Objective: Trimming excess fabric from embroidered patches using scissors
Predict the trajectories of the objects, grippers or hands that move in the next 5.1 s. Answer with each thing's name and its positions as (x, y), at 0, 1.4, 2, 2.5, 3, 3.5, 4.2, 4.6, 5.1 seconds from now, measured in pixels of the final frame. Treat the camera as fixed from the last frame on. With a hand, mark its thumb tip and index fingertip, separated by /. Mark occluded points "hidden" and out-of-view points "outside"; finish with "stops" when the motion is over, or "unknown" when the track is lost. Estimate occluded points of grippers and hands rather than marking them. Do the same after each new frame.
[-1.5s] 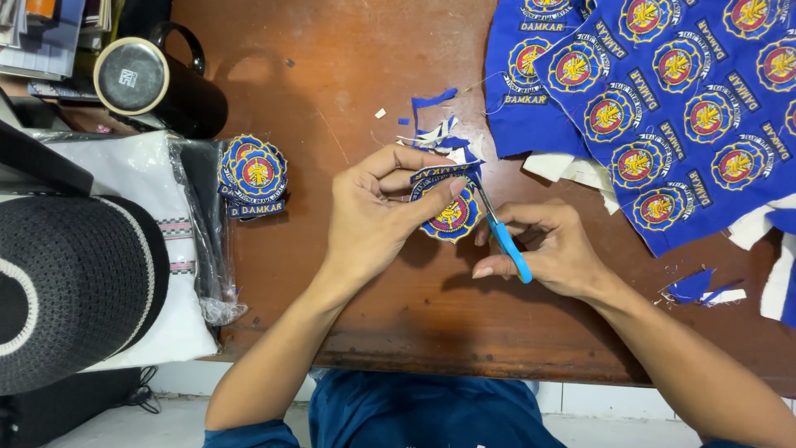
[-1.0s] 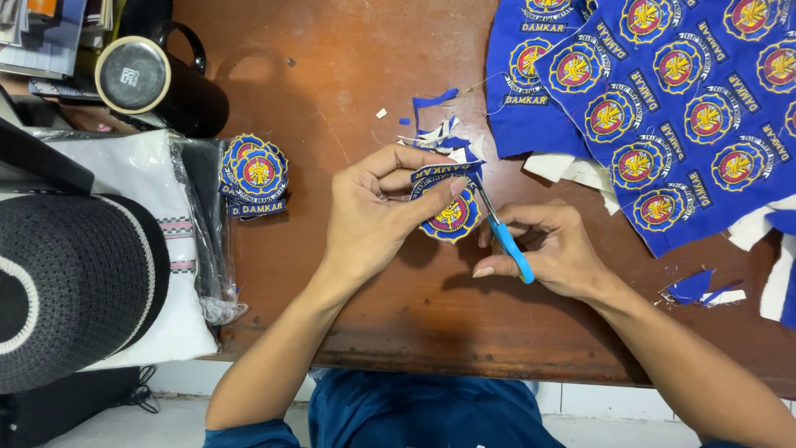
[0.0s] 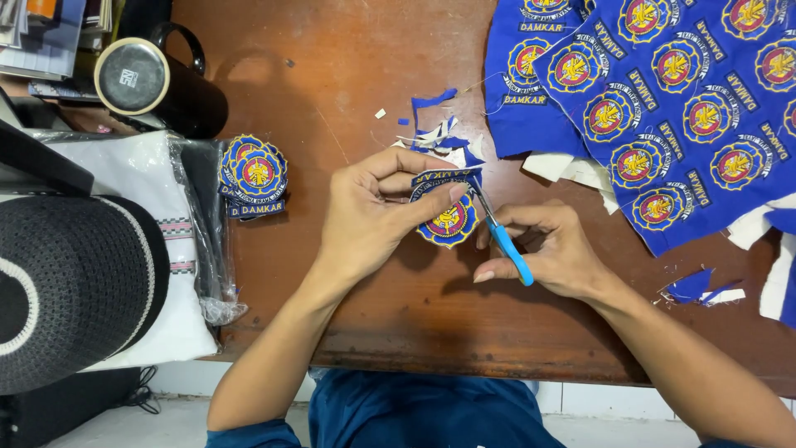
left hand: (459, 191)/(449, 166) (459, 192)/(452, 166) (456, 196)/(449, 170) (457, 200)/(449, 169) (453, 199)/(447, 167) (452, 201)/(445, 167) (458, 190)/(450, 189) (464, 190)/(457, 184) (462, 193)/(453, 183)

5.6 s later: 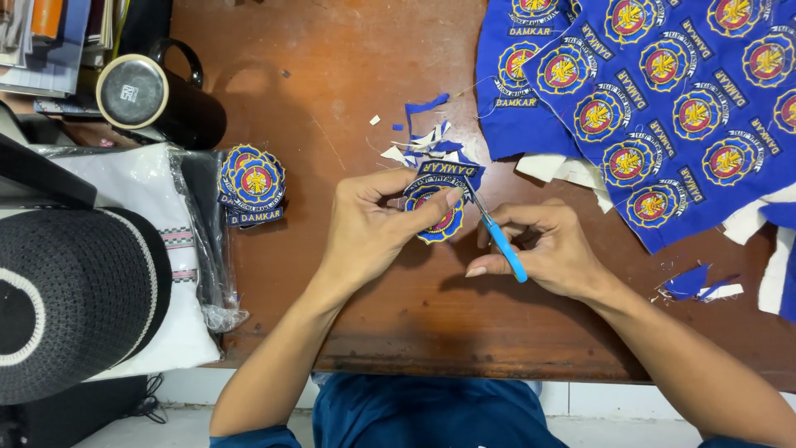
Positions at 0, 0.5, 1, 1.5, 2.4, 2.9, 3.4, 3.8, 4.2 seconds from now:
left hand: (453, 197)/(447, 187) (452, 192)/(445, 185) (455, 195)/(448, 189) (453, 197)/(446, 189) (451, 199)/(446, 194) (459, 200)/(451, 196) (455, 203)/(448, 201) (460, 207)/(452, 210) (462, 205)/(453, 211)

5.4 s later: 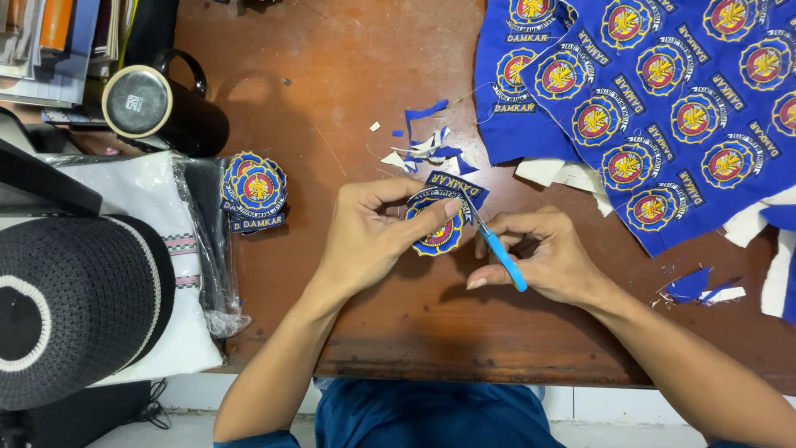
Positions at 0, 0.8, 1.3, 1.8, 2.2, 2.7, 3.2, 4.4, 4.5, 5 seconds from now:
embroidered DAMKAR patch: (442, 214) (438, 215) (440, 217) (438, 218) (438, 217) (440, 218) (442, 221) (434, 212) (425, 204) (411, 186)
left hand: (458, 207)/(451, 201) (455, 209)/(447, 206) (456, 210)/(448, 206) (452, 212)/(446, 210) (454, 211)/(448, 207) (451, 207)/(445, 196) (455, 210)/(450, 201) (448, 202)/(444, 190) (437, 192)/(433, 180) (427, 187)/(427, 170)
right hand: (472, 280)/(479, 258) (470, 281)/(479, 261) (471, 286)/(478, 261) (468, 284)/(478, 262) (467, 283)/(478, 263) (470, 285)/(477, 262) (471, 285)/(478, 262) (465, 290)/(472, 264) (468, 294)/(474, 268) (459, 282)/(465, 250)

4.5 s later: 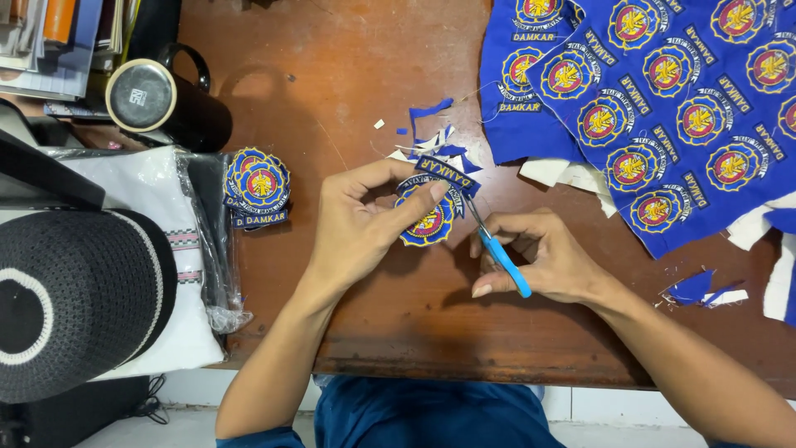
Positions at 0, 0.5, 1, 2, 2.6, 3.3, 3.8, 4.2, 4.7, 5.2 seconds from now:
embroidered DAMKAR patch: (432, 202) (418, 183) (404, 173) (422, 186) (429, 185) stops
blue-handled scissors: (495, 248) (487, 239) (482, 234) (492, 238) stops
left hand: (444, 189)/(440, 177) (434, 184)/(434, 166) (412, 177)/(417, 171) (443, 208)/(441, 162) (449, 209)/(442, 176) (450, 204)/(441, 174) stops
right hand: (473, 293)/(479, 266) (463, 280)/(470, 248) (458, 278)/(467, 248) (477, 279)/(482, 260) (464, 281)/(473, 257) (473, 281)/(480, 262) (471, 276)/(480, 258) (471, 280)/(478, 257) stops

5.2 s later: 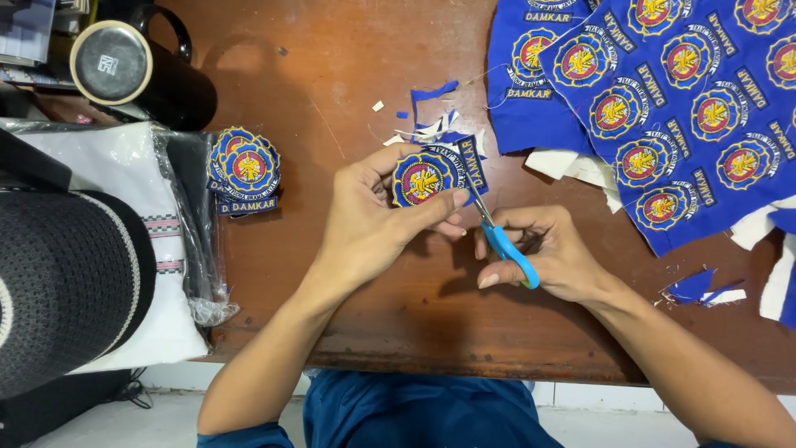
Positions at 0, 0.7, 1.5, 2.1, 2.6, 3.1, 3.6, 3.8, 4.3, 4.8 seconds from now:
left hand: (462, 196)/(450, 168) (464, 197)/(452, 170) (467, 199)/(455, 170) (467, 199)/(450, 164) (468, 200)/(454, 158) (468, 199)/(454, 158) (471, 203)/(458, 158) (471, 203)/(458, 158) (458, 174)/(463, 164) (434, 150)/(422, 131)

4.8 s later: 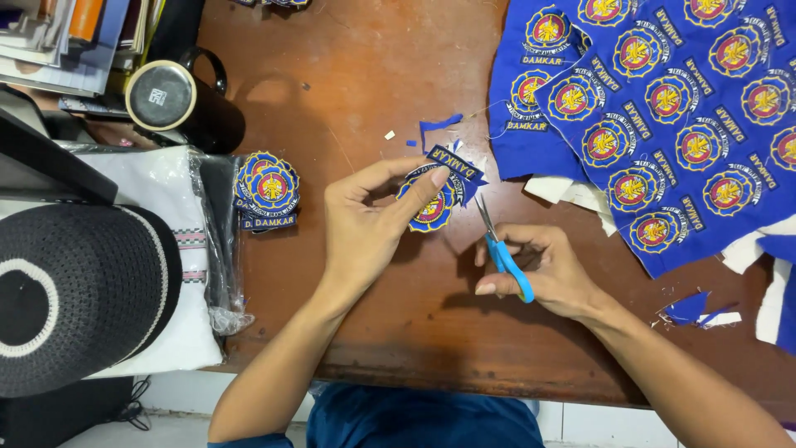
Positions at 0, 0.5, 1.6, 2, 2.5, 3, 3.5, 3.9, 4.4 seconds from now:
embroidered DAMKAR patch: (437, 190) (443, 196) (454, 209) (464, 231) (464, 229) (462, 230) (462, 230) (458, 222) (469, 223)
blue-handled scissors: (500, 251) (500, 254) (503, 252) (508, 260) (506, 259) (504, 258) (505, 258) (501, 260) (563, 214)
left hand: (440, 174)/(430, 157) (443, 182)/(431, 168) (460, 195)/(448, 177) (473, 215)/(464, 198) (476, 216)/(466, 199) (473, 216)/(464, 199) (475, 217)/(466, 200) (472, 206)/(462, 190) (478, 207)/(467, 187)
right hand: (478, 290)/(483, 267) (476, 292)/(482, 272) (482, 291)/(487, 270) (485, 301)/(486, 276) (480, 297)/(485, 272) (476, 293)/(483, 270) (475, 293)/(483, 272) (473, 301)/(482, 275) (498, 223)/(526, 189)

